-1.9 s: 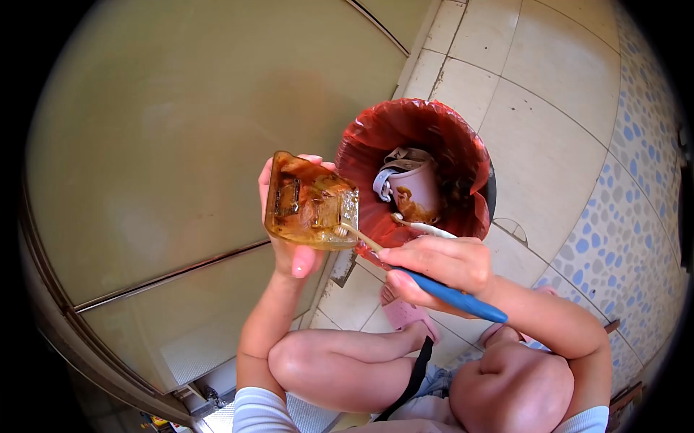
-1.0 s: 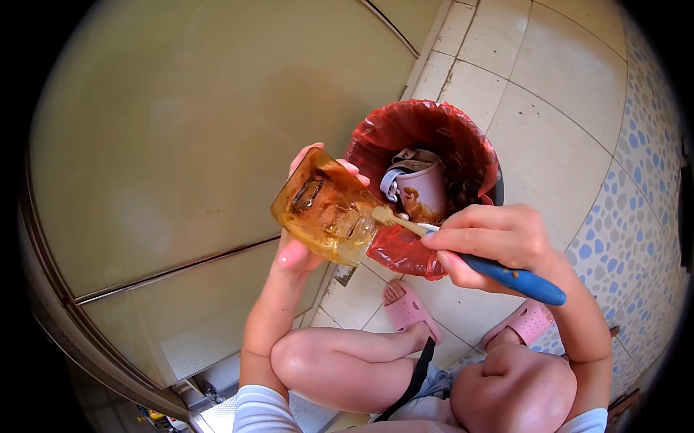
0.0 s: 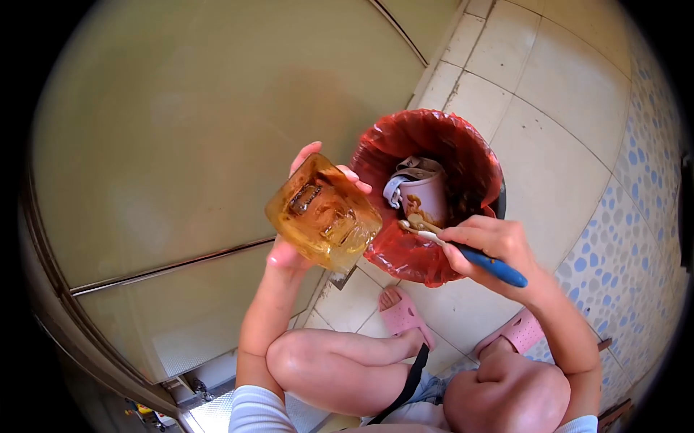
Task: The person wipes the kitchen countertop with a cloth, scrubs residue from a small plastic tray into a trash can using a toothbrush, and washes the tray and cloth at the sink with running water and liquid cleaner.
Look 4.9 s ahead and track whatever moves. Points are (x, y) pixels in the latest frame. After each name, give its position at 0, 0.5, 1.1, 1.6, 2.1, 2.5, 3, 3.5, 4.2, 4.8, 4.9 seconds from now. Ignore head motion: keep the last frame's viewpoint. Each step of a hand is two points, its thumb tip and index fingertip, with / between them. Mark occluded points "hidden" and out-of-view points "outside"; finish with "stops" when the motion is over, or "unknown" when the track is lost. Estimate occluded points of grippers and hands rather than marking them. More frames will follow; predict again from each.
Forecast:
amber plastic tray: (323, 212) (306, 242) (307, 185) outside hidden hidden outside outside outside stops
blue-handled toothbrush: (466, 250) (437, 255) (406, 238) (380, 225) (380, 225) hidden hidden hidden hidden hidden hidden
left hand: (268, 272)/(325, 143) (235, 280)/(325, 165) (206, 171)/(365, 100) unknown
right hand: (452, 250)/(449, 237) (430, 262)/(438, 241) (432, 431)/(417, 330) (453, 369)/(465, 356) unknown

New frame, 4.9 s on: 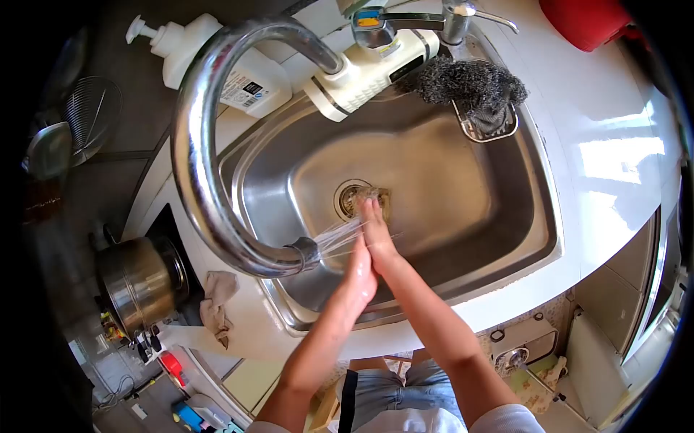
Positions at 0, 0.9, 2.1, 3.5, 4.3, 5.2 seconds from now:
amber plastic tray: (378, 204) (378, 204) (378, 204) (373, 197) (375, 183) (391, 174)
left hand: (359, 222)/(368, 217) (355, 229)/(369, 213) (335, 206)/(355, 194) (367, 228)/(342, 208) (320, 258)/(312, 247) (304, 290)/(304, 284)
right hand: (367, 201)/(367, 197) (384, 197)/(375, 203) (368, 199)/(363, 189) (389, 196)/(391, 193) (389, 180)/(390, 181) (409, 183)/(411, 179)

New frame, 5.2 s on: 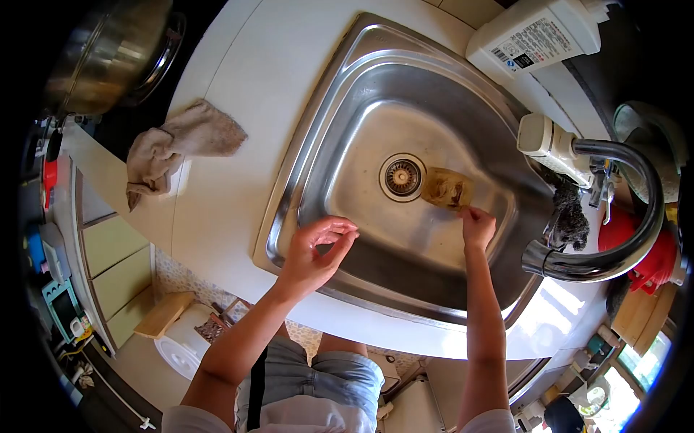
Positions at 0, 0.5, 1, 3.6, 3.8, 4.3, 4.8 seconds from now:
amber plastic tray: (447, 188) (442, 208) (427, 207) hidden hidden (441, 197) (441, 197)
left hand: (353, 236)/(354, 228) (420, 249)/(417, 219) (363, 250)/(357, 226) unknown
right hand: (463, 211)/(465, 209) (463, 228)/(473, 227) (420, 217)/(422, 225) unknown

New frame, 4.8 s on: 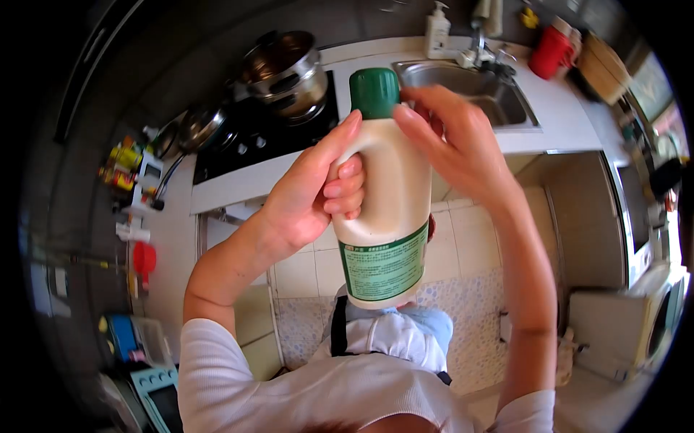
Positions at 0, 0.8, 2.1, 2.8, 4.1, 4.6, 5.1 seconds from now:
white cleaner bottle with green label: (382, 200) (601, 162) (525, 96) (507, 95) (482, 96) stops
green bottle cap: (375, 93) (590, 114) (534, 90) (524, 94) (531, 110) (527, 119) (527, 123)
left hand: (351, 110)/(334, 171) (595, 110)/(595, 136) (530, 98)/(525, 103) (520, 109)/(510, 96) (493, 103)/(483, 96) stops
right hand: (398, 119)/(413, 110) (594, 106)/(578, 106) (535, 85)/(533, 91) (528, 98)/(523, 94) (531, 114)/(533, 108) (527, 124)/(527, 114) (528, 128)/(528, 118)

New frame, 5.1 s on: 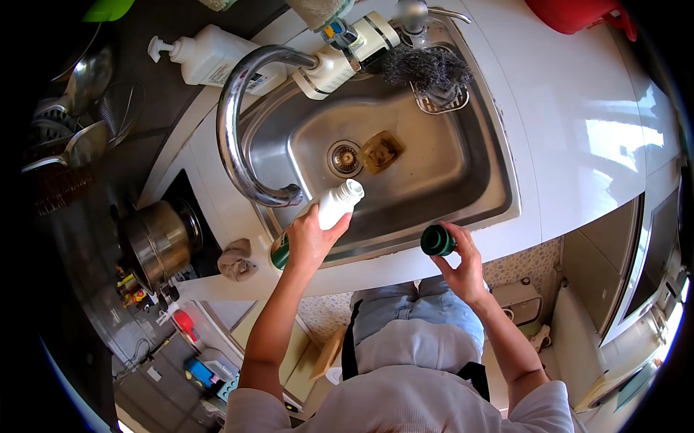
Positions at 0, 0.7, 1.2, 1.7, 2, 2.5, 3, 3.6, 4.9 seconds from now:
white cleaner bottle with green label: (319, 222) (320, 219) (319, 219) (318, 217) (318, 216) (318, 216) (318, 217) (330, 214) (430, 243)
green bottle cap: (438, 240) (446, 234) (447, 234) (448, 233) (447, 235) (446, 235) (446, 238) (394, 221) (508, 273)
left hand: (348, 215)/(326, 206) (352, 212)/(327, 208) (351, 209)/(325, 210) (351, 207)/(325, 206) (351, 205)/(326, 204) (351, 206)/(325, 205) (351, 206)/(325, 205) (344, 223)/(329, 211) (483, 285)/(460, 254)
right hand: (435, 256)/(444, 224) (444, 251)/(453, 220) (445, 251)/(454, 219) (446, 249)/(454, 217) (445, 250)/(453, 218) (445, 251)/(453, 218) (446, 254)/(453, 221) (396, 241)/(406, 199) (517, 287)/(515, 255)

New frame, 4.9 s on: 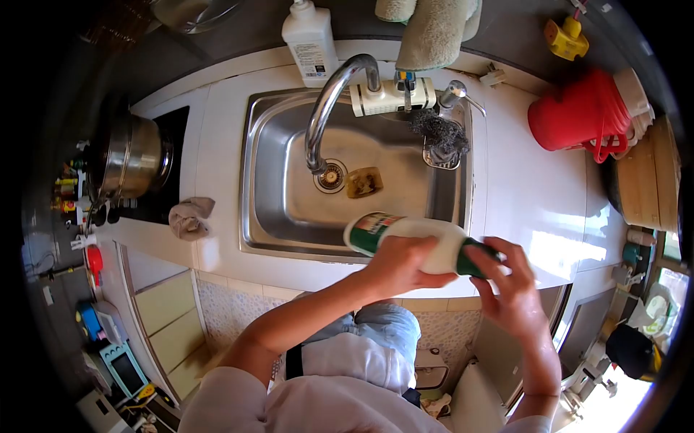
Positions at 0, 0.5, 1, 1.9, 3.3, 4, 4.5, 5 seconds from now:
amber plastic tray: (364, 182) (364, 182) (364, 182) (364, 182) hidden (327, 197) (329, 181) (335, 184)
white cleaner bottle with green label: (412, 242) (501, 229) (522, 190) (516, 183) stops
green bottle cap: (477, 259) (555, 235) (564, 192) (554, 179) stops
left hand: (451, 275)/(439, 249) (535, 259)/(522, 236) (548, 218)/(537, 201) (470, 231)/(463, 204) (332, 193)/(329, 168) (324, 213)/(316, 178) (325, 196)/(311, 161) (327, 200)/(317, 162)
right hand: (484, 265)/(488, 239) (557, 227)/(561, 226) (565, 178)/(576, 198) (564, 184)/(576, 160) (416, 252)/(416, 240) (402, 245)/(401, 232) (389, 238)/(390, 225) (401, 103)/(419, 80)

